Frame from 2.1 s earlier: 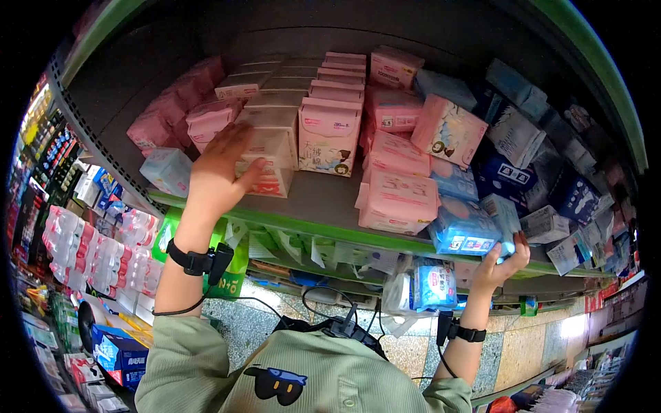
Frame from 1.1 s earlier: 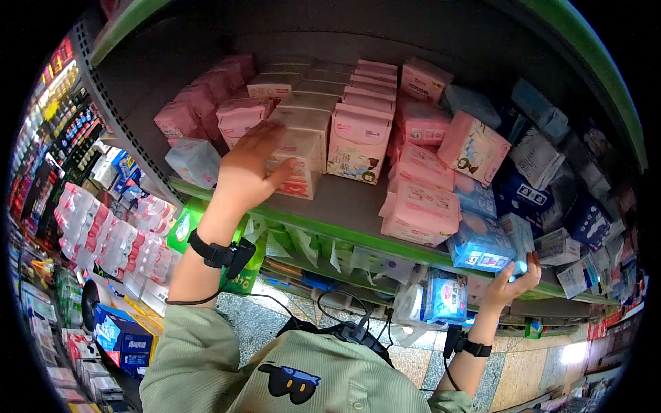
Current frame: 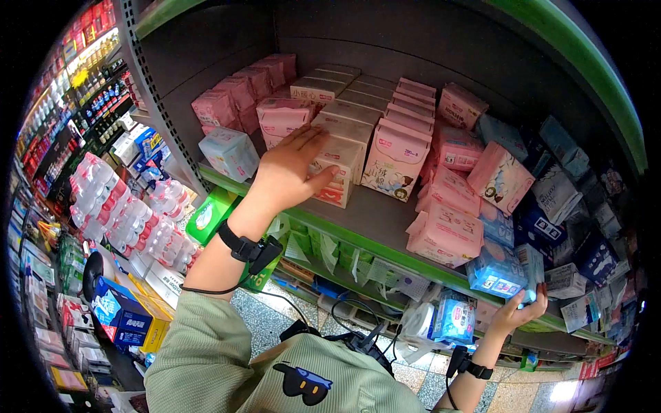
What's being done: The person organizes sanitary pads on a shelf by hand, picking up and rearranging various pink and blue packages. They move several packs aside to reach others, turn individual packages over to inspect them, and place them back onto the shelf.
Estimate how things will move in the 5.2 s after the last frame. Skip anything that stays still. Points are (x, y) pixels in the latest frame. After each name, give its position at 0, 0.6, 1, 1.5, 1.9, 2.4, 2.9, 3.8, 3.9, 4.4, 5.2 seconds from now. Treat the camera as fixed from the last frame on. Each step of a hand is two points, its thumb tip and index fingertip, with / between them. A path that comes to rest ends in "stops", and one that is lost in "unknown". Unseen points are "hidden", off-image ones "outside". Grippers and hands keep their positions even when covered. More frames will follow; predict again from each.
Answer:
pink pad box with cartoon girl: (282, 122) (282, 122) (282, 122) (282, 122) (282, 122) (292, 124) (288, 125) (188, 127) (185, 129) (180, 131) (193, 121)
pink pad box with cartoon girl: hidden hidden hidden hidden hidden hidden hidden (270, 118) (270, 118) (268, 113) (363, 50)
left hand: (330, 168)/(326, 132) (332, 169)/(323, 136) (329, 169)/(324, 134) (330, 170)/(324, 134) (330, 169)/(324, 128) (280, 135)/(295, 107) (285, 138)/(297, 102) (172, 148)/(164, 116) (171, 149)/(164, 119) (168, 149)/(162, 119) (176, 141)/(169, 108)
right hand: (524, 291)/(542, 287) (524, 291)/(542, 286) (524, 290)/(542, 286) (524, 290)/(541, 286) (523, 290)/(541, 287) (524, 290)/(541, 285) (522, 293)/(540, 286) (296, 111)/(313, 76) (288, 107)/(293, 79) (282, 119)/(290, 95) (370, 50)/(357, 24)

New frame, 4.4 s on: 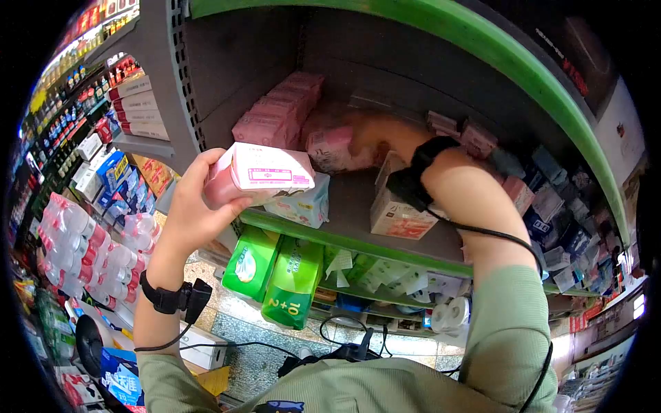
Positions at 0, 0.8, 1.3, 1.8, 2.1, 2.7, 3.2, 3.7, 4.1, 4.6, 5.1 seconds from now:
pink pad box with cartoon girl: (262, 174) (293, 159) (310, 156) (324, 142) (416, 101) (420, 105) (426, 108) (443, 105) stops
pink pad box with cartoon girl: (339, 149) (417, 90) (410, 96) (416, 94) (430, 82) stops
left hand: (244, 200)/(229, 155) (271, 190)/(252, 141) (286, 188)/(273, 136) (305, 159)/(285, 111) (404, 102)/(387, 69) (415, 95)/(411, 75) (401, 103)/(389, 96) (410, 105)/(407, 95) (418, 129)/(418, 115) (428, 145)/(423, 126) (429, 154)/(428, 135)
right hand: (354, 156)/(348, 128) (416, 86)/(402, 57) (417, 95)/(413, 69) (428, 90)/(428, 70) (453, 90)/(452, 73) (442, 108)/(440, 98) (432, 100)/(434, 94) (465, 121)/(466, 111) (533, 189)/(536, 165) (530, 192)/(534, 190) (523, 196)/(523, 187)

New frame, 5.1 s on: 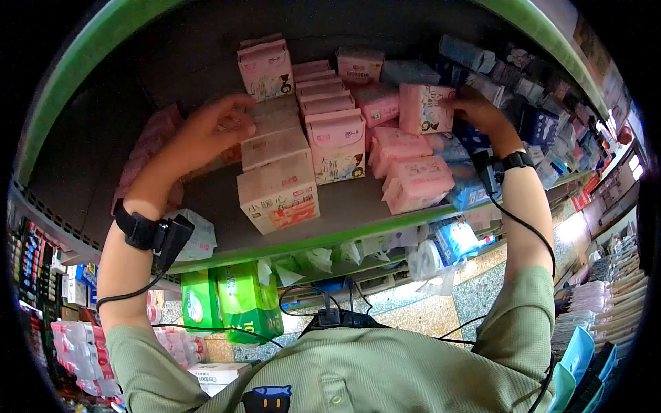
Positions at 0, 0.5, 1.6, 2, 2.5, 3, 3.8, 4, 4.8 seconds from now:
pink pad box with cartoon girl: (427, 109) (421, 110) (265, 84) (266, 87) stops
left hand: (253, 132)/(253, 108) (266, 128)/(269, 103) (263, 89)/(253, 92) (254, 77)/(258, 87) (254, 76)/(252, 87) (250, 101)/(241, 89) (147, 250)/(145, 216) (171, 259)/(160, 213) (200, 259)/(182, 200)
right hand: (443, 103)/(442, 92) (436, 109)/(426, 97) (276, 75)/(280, 53) (267, 72)/(280, 63) (268, 77)/(281, 65) (294, 81)/(301, 58) (348, 151)/(334, 127) (330, 190)/(323, 155) (444, 237)/(444, 209)

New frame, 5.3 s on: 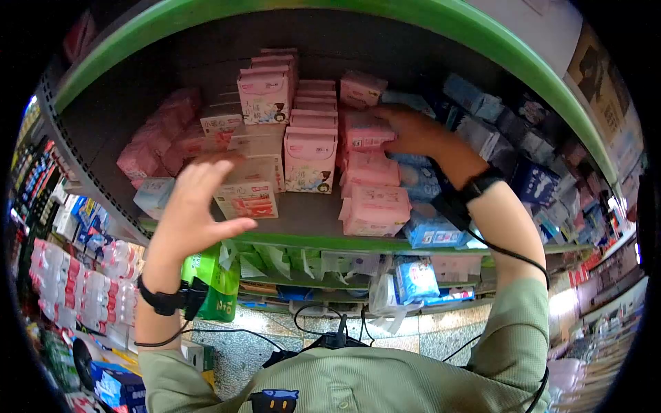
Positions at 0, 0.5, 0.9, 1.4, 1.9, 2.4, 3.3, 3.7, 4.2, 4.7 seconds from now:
bright pink 245 pad pack: (368, 130) (377, 113) (407, 192) (346, 211) (276, 277) (273, 268) (353, 208) (351, 209) (285, 222) (293, 227)
pale pink 100% cotton pad pack: (362, 90) (362, 90) (362, 90) (362, 90) (358, 94) (381, 84) (431, 207) stops
left hand: (244, 224)/(227, 163) (343, 235)/(328, 193) (399, 207)/(366, 165) (343, 225)/(309, 193) (273, 295)/(241, 268) (269, 287)/(238, 260) (345, 215)/(321, 194) (347, 215)/(326, 196) (315, 228)/(326, 234) (293, 237)/(323, 219)
right hand: (387, 147)/(366, 112) (383, 132)/(371, 107) (409, 177)/(388, 184) (376, 86)/(373, 58) (358, 94)/(360, 67) (393, 78)/(387, 68) (458, 196)/(436, 180) (456, 192)/(436, 179) stops

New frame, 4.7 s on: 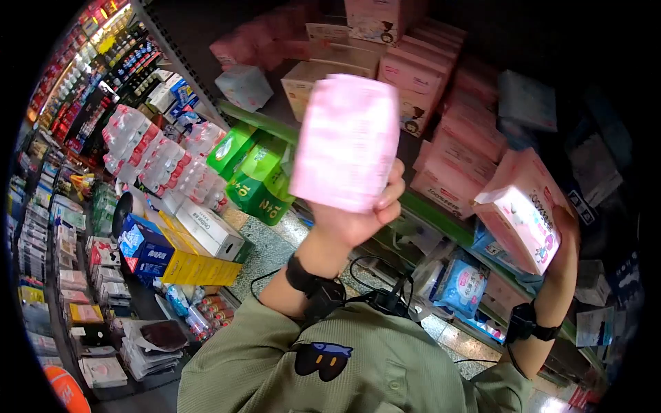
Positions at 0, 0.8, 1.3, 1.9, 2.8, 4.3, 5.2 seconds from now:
bright pink 245 pad pack: (346, 144) (407, 173) (409, 177) (443, 269) (440, 257) (263, 39) (286, 50)
pale pink 100% cotton pad pack: (523, 211) (522, 209) (522, 208) (520, 205) (541, 256) (252, 34) (280, 81)
left hand: (333, 149)/(380, 147) (389, 176)/(359, 125) (395, 181)/(364, 130) (442, 262)/(451, 210) (433, 253)/(435, 207) (244, 55)/(226, 28) (237, 75)/(234, 66)
right hand: (553, 208)/(537, 182) (558, 207)/(540, 182) (557, 208)/(541, 184) (554, 206)/(537, 186) (557, 283)/(577, 246) (240, 29)/(272, 8) (194, 120)/(195, 108)

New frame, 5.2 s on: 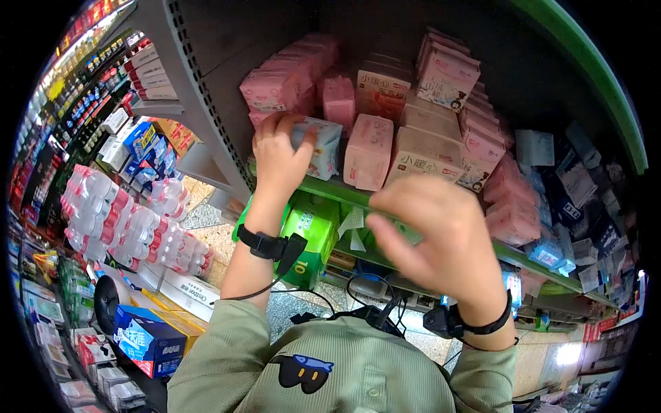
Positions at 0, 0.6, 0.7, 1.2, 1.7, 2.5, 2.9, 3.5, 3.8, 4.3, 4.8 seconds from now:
light blue pad pack: (535, 148) (535, 148) (535, 148) (532, 155) (533, 132) (577, 233) (593, 231) stops
bright pink 245 pad pack: (499, 117) (499, 117) (499, 117) (499, 117) (499, 117) (499, 117) (499, 117) (499, 117) (494, 114) (529, 106) (570, 140)
left hand: (310, 131)/(299, 117) (320, 140)/(312, 123) (335, 144)/(326, 126) (414, 178)/(414, 160) (414, 181)/(412, 162) (505, 234)/(512, 208) (509, 235)/(504, 194) (501, 221)/(493, 188) (501, 219)/(491, 188) (496, 214)/(488, 187) (498, 212)/(489, 185)
right hand: (384, 220)/(388, 205) (449, 405)/(447, 367) outside/(449, 372) (543, 171)/(540, 143) (545, 158)/(550, 117) (580, 240)/(588, 220) (571, 183)/(570, 161) (494, 104)/(493, 93) (484, 111)/(486, 94) (528, 105)/(523, 84) (562, 131)/(549, 95)

